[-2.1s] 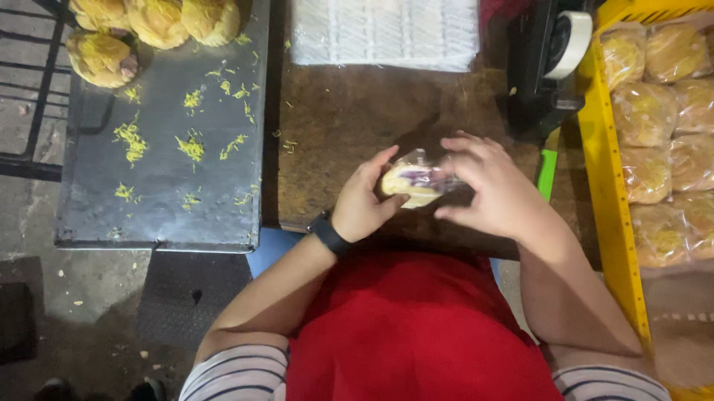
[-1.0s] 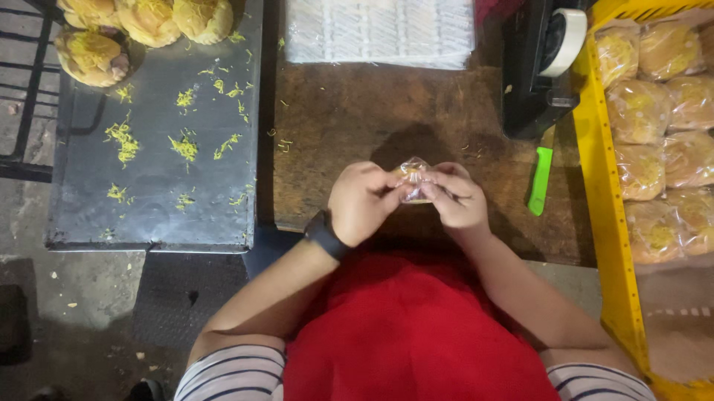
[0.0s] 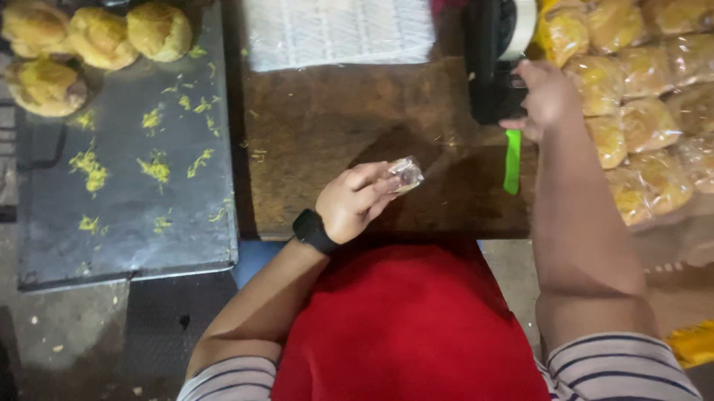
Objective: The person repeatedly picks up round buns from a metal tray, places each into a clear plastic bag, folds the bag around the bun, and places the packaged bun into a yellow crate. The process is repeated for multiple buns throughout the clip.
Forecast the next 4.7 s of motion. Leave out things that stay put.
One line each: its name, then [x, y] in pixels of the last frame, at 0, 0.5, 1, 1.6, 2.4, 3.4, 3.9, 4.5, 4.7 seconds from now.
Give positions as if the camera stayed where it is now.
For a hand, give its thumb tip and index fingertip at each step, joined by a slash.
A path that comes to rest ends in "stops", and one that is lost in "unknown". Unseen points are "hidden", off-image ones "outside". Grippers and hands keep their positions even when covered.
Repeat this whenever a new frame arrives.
wrapped bun with purple filling: [402, 177] [399, 174] [403, 179] outside hidden hidden hidden outside outside
left hand: [391, 198]/[396, 183] [396, 199]/[403, 183] [394, 191]/[389, 175] [372, 193]/[369, 176] [385, 185]/[382, 168] [378, 194]/[374, 181] [296, 67]/[298, 52] [271, 57]/[263, 60] [280, 50]/[266, 53]
right hand: [529, 64]/[526, 63] [459, 153]/[455, 156] [407, 181]/[420, 148] [706, 182]/outside [559, 75]/[559, 57] [378, 49]/[369, 49] [378, 60]/[371, 54] [401, 69]/[394, 63] [407, 58]/[407, 56]

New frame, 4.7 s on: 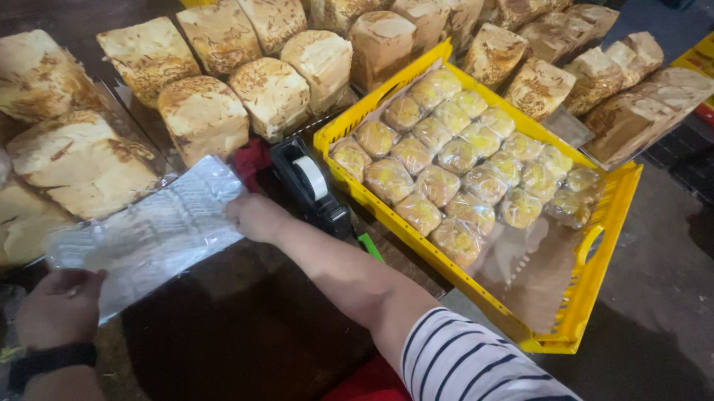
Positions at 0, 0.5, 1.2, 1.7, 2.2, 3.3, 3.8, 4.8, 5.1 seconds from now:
clear printed plastic wrapper: hidden hidden [244, 294] [249, 311] [238, 317] [239, 318] [236, 316] [210, 312] [219, 318]
left hand: [103, 275]/[89, 284] [124, 268]/[122, 267] [102, 264]/[73, 261] outside [212, 301]/[182, 291] [174, 295]/[154, 278] [182, 304]/[142, 280] [135, 340]/[124, 321] outside
right hand: [234, 222]/[234, 220] [222, 227]/[215, 223] [286, 370]/[271, 351] [289, 376]/[265, 333] [236, 315]/[233, 271] [237, 309]/[234, 263] [239, 334]/[215, 306] outside/[245, 375] [290, 394]/[277, 386]

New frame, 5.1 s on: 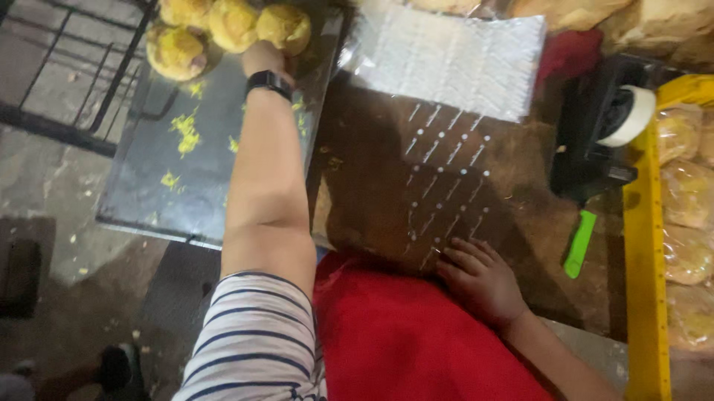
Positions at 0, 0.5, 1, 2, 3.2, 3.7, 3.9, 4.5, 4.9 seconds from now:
round cheese-topped bun: [283, 29] [346, 45] [475, 187] [454, 194] stops
clear printed plastic wrapper: [446, 178] [447, 176] [452, 181] [458, 164] [448, 176] stops
left hand: [288, 62]/[279, 54] [320, 55]/[324, 49] [423, 218]/[450, 208] [437, 162]/[431, 162] [400, 207]/[402, 172] [393, 196]/[400, 196] [381, 186]/[385, 184] [405, 200]/[403, 181] [398, 178]/[395, 171]
right hand: [442, 280]/[440, 266] [446, 282]/[437, 267] [446, 284]/[443, 262] [481, 166]/[487, 170] [466, 175]/[478, 179] [474, 169]/[483, 178] [472, 168]/[480, 174] [477, 164]/[481, 174] [471, 166]/[477, 174]

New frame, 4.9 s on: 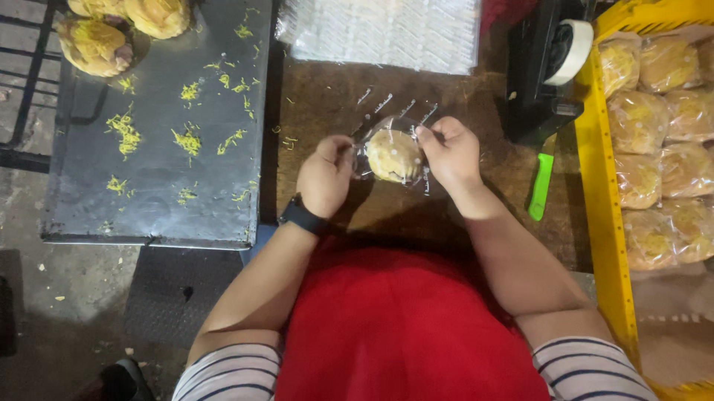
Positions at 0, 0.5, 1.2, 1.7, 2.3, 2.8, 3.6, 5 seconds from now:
round cheese-topped bun: [394, 155] [394, 158] [396, 166] [399, 171] [390, 167] [392, 164] [389, 166] [405, 184]
clear printed plastic wrapper: [396, 143] [396, 144] [394, 149] [399, 169] [398, 159] [398, 157] [395, 157] [403, 191]
left hand: [350, 151]/[346, 145] [401, 195]/[388, 149] [388, 194]/[397, 162] [373, 159]/[382, 136] [381, 199]/[381, 191] [381, 200]/[384, 193] [384, 198]/[377, 178] [401, 180]/[408, 171]
right hand: [421, 130]/[428, 138] [413, 133]/[425, 134] [404, 117]/[408, 111] [398, 189]/[402, 171] [538, 124]/[542, 109] [582, 111]/[574, 116] [424, 184]/[445, 179] [419, 181]/[418, 176]

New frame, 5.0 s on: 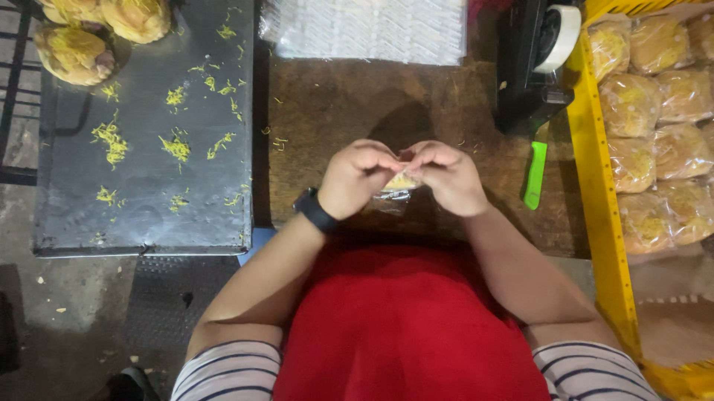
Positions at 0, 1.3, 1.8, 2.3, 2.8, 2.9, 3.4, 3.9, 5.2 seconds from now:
round cheese-topped bun: [399, 178] [414, 174] [407, 172] [405, 173] [401, 180] [399, 175] [401, 170] [404, 167] [413, 179]
clear printed plastic wrapper: [397, 185] [418, 174] [409, 172] [406, 168] [406, 175] [403, 171] [403, 162] [403, 158] [416, 180]
left hand: [395, 174]/[401, 165] [406, 199]/[410, 184] [404, 199]/[407, 185] [392, 182]/[390, 163] [395, 199]/[395, 165] [392, 197]/[386, 161] [397, 193]/[393, 162] [395, 190]/[384, 165] [397, 199]/[412, 186]
right hand: [413, 174]/[412, 170] [573, 95]/[568, 95] [419, 180]/[432, 190] [400, 196]/[414, 152] [443, 178]/[446, 164] [447, 184]/[458, 156] [414, 189]/[421, 167] [413, 187]/[429, 166] [557, 103]/[562, 101]

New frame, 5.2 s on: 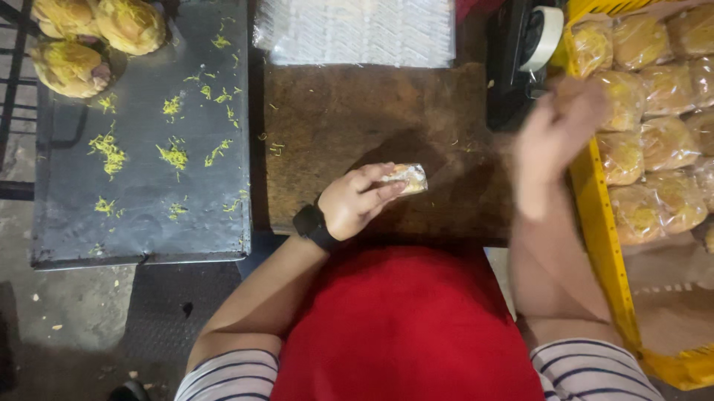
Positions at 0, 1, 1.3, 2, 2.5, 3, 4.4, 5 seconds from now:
round cheese-topped bun: [404, 179] [412, 176] [413, 182] [554, 240] [679, 291] stops
clear printed plastic wrapper: [407, 179] [417, 175] [415, 178] [555, 238] [679, 291] stops
cheese-topped bun with purple spot: [70, 68] [70, 68] [70, 68] [70, 68] [70, 68] [70, 68] [324, 121] [357, 157]
clear printed plastic wrapper: hidden hidden hidden hidden [409, 30] [343, 126] [357, 157] [342, 132]
left hand: [391, 200]/[404, 185] [399, 203]/[410, 191] [409, 193]/[403, 176] [415, 78]/[417, 62] [402, 35]/[405, 33] [369, 211]/[368, 206] [316, 156]/[312, 141] [322, 180]/[325, 172]
right hand: [543, 95]/[548, 93] [421, 184]/[447, 191] [419, 189]/[428, 153] [655, 230]/[687, 208] [532, 200]/[538, 176] [407, 200]/[392, 183] [387, 235]/[381, 226] [367, 136]/[371, 134]

